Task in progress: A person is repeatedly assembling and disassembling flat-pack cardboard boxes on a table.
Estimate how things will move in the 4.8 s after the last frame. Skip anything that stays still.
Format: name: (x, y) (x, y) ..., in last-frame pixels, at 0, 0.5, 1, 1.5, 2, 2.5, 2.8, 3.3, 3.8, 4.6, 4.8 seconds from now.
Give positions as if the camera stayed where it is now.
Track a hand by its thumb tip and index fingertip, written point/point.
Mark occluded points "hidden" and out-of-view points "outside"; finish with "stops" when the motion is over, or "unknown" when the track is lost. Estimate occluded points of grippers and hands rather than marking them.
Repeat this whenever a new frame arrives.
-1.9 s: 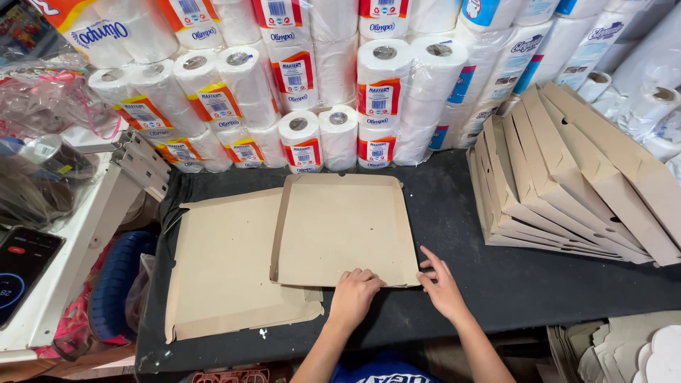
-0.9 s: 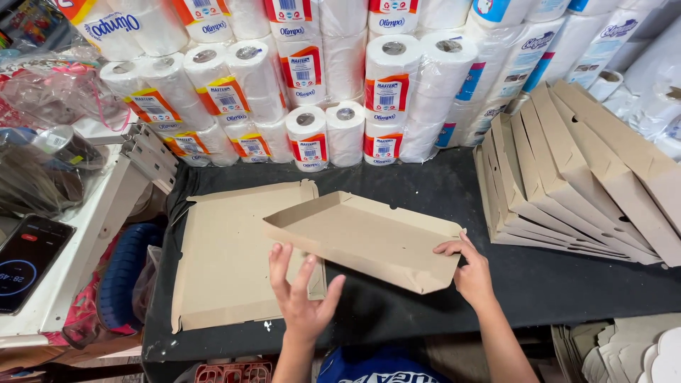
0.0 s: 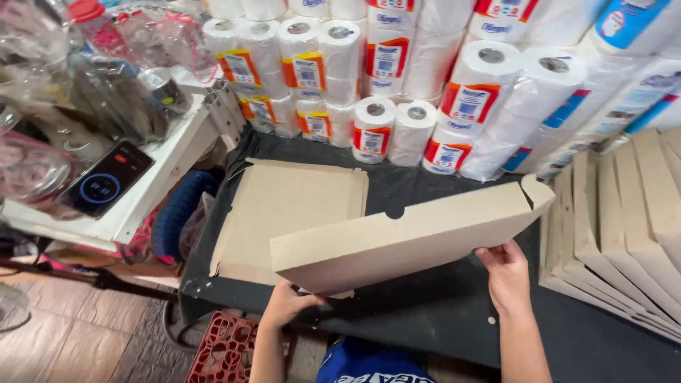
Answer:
brown cardboard box tray: (404, 243) (258, 209) (246, 225) (256, 228) (265, 229) (274, 229) (336, 229) stops
stack of nested cardboard trays: (615, 234) (615, 234) (615, 234) (615, 234) (615, 234) (615, 234) (615, 234) (615, 234) (615, 234) outside outside
left hand: (323, 302)/(321, 299) (283, 295)/(281, 316) (287, 297)/(294, 301) (300, 287)/(315, 302) (315, 284)/(303, 268) (313, 279)/(301, 263) (332, 269)/(323, 256) (414, 254)/(409, 237) (511, 286)/(512, 268) outside outside
right hand: (479, 249)/(485, 237) (376, 168)/(378, 149) (301, 159)/(304, 144) (312, 207)/(312, 185) (322, 205)/(324, 188) (324, 217)/(324, 201) (337, 219)/(338, 206) (450, 229)/(448, 215) (554, 286)/(558, 270) outside outside

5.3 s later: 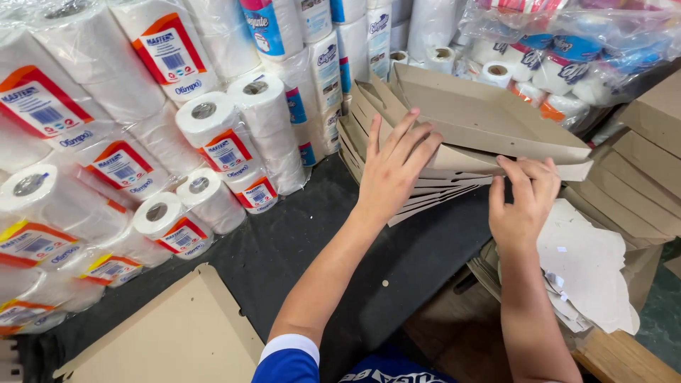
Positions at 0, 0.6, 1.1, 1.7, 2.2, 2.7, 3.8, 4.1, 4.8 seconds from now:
brown cardboard box tray: (484, 115) (437, 145) (407, 139) (393, 130) (427, 123) (407, 159) (278, 287) (287, 284) (286, 287)
stack of nested cardboard trays: (431, 165) (450, 233) (423, 223) (399, 205) (422, 182) hidden (416, 156) stops
left hand: (434, 148)/(438, 133) (416, 281)/(413, 288) (361, 269)/(357, 278) (382, 242)/(388, 250) (380, 205)/(387, 209) (366, 181)/(374, 173) (306, 327)/(293, 312) (350, 361)/(352, 343) (350, 314)/(350, 318)
right hand: (497, 173)/(498, 159) (498, 247)/(500, 255) (446, 239)/(443, 241) (424, 211)/(408, 182) (473, 157)/(468, 152) (508, 196)/(489, 219) (340, 257)/(331, 260) (345, 260)/(337, 261) (361, 303)/(362, 305)

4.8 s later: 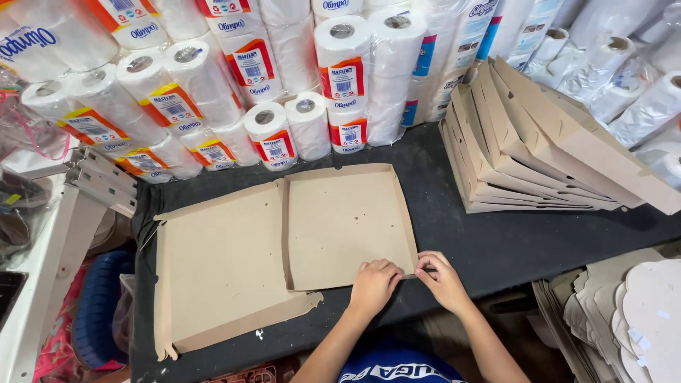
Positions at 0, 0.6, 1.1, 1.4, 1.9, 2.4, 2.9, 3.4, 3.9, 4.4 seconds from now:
left hand: (401, 274)/(400, 278) (402, 271)/(401, 274) (355, 277)/(355, 274) (322, 289)/(319, 286) (323, 301)/(320, 300) (320, 298)/(316, 298) (314, 291)/(311, 293) (302, 286)/(305, 279) (300, 277)/(307, 274) (312, 282)/(311, 285)
right hand: (416, 269)/(415, 271) (416, 268)/(413, 256) (440, 249)/(428, 236) (407, 241)/(407, 234) (334, 296)/(333, 297) (327, 299)/(325, 299) (341, 288)/(342, 286) (330, 282)/(333, 282) (310, 291)/(310, 290) (313, 291)/(308, 287)

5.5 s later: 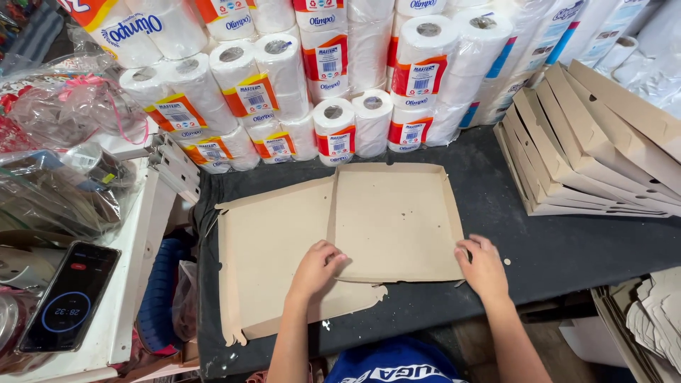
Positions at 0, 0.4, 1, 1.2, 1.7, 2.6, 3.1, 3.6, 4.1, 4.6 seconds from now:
brown cardboard box tray: (394, 222) (389, 226) (376, 230) (375, 230) (371, 232) (364, 235) (368, 231) (368, 237) stops
left hand: (347, 256)/(339, 265) (360, 249)/(354, 240) (422, 290)/(425, 278) (430, 283)/(430, 271) (445, 265)/(442, 264) (443, 245)/(426, 238) (410, 264)/(427, 252) (425, 284)/(427, 271) (438, 257)/(435, 262) (439, 256)/(427, 259)
right hand: (457, 249)/(457, 244) (425, 281)/(426, 294) (372, 334)/(363, 304) (406, 322)/(395, 310) (457, 258)/(456, 248) (439, 297)/(436, 291) (455, 265)/(452, 269) (450, 255)/(447, 252) (450, 253)/(447, 252) (445, 289)/(444, 292)

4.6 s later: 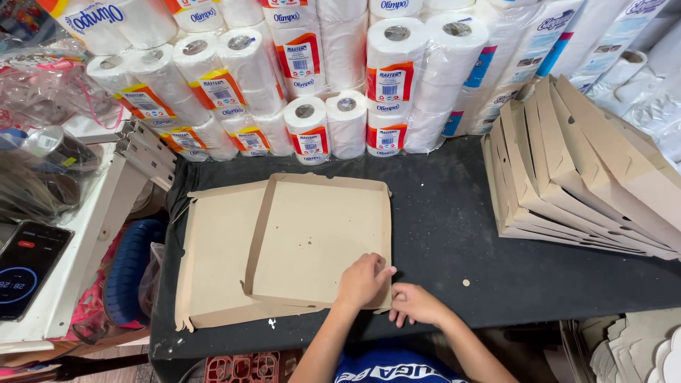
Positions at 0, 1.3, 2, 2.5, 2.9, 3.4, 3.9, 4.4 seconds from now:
brown cardboard box tray: (321, 240) (334, 236) (295, 236) (272, 220) (252, 243) (253, 249) stops
left hand: (393, 269)/(383, 269) (325, 341)/(320, 315) (267, 299)/(230, 279) (227, 312)/(210, 302) (205, 304)/(185, 311) (198, 300)/(176, 306) (211, 300)/(198, 277) (226, 265)/(218, 257)
right hand: (395, 303)/(392, 305) (406, 249)/(396, 249) (385, 231)/(389, 210) (342, 230)/(340, 214) (315, 242)/(317, 227) (317, 266)/(327, 251) (313, 274)/(331, 262) (297, 267)/(305, 257)

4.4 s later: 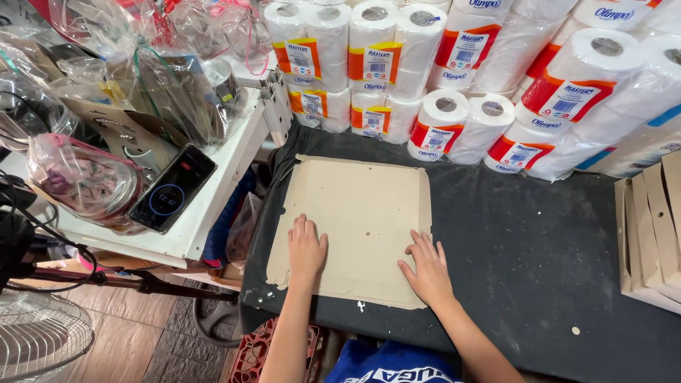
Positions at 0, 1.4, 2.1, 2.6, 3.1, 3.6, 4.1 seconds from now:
left hand: (322, 238)/(314, 227) (335, 185)/(323, 171) (314, 173)/(299, 163) (310, 171)/(296, 159) (310, 172)/(302, 164) (315, 175)/(305, 174) (339, 181)/(334, 172)
right hand: (399, 261)/(406, 253) (395, 215)/(402, 197) stops

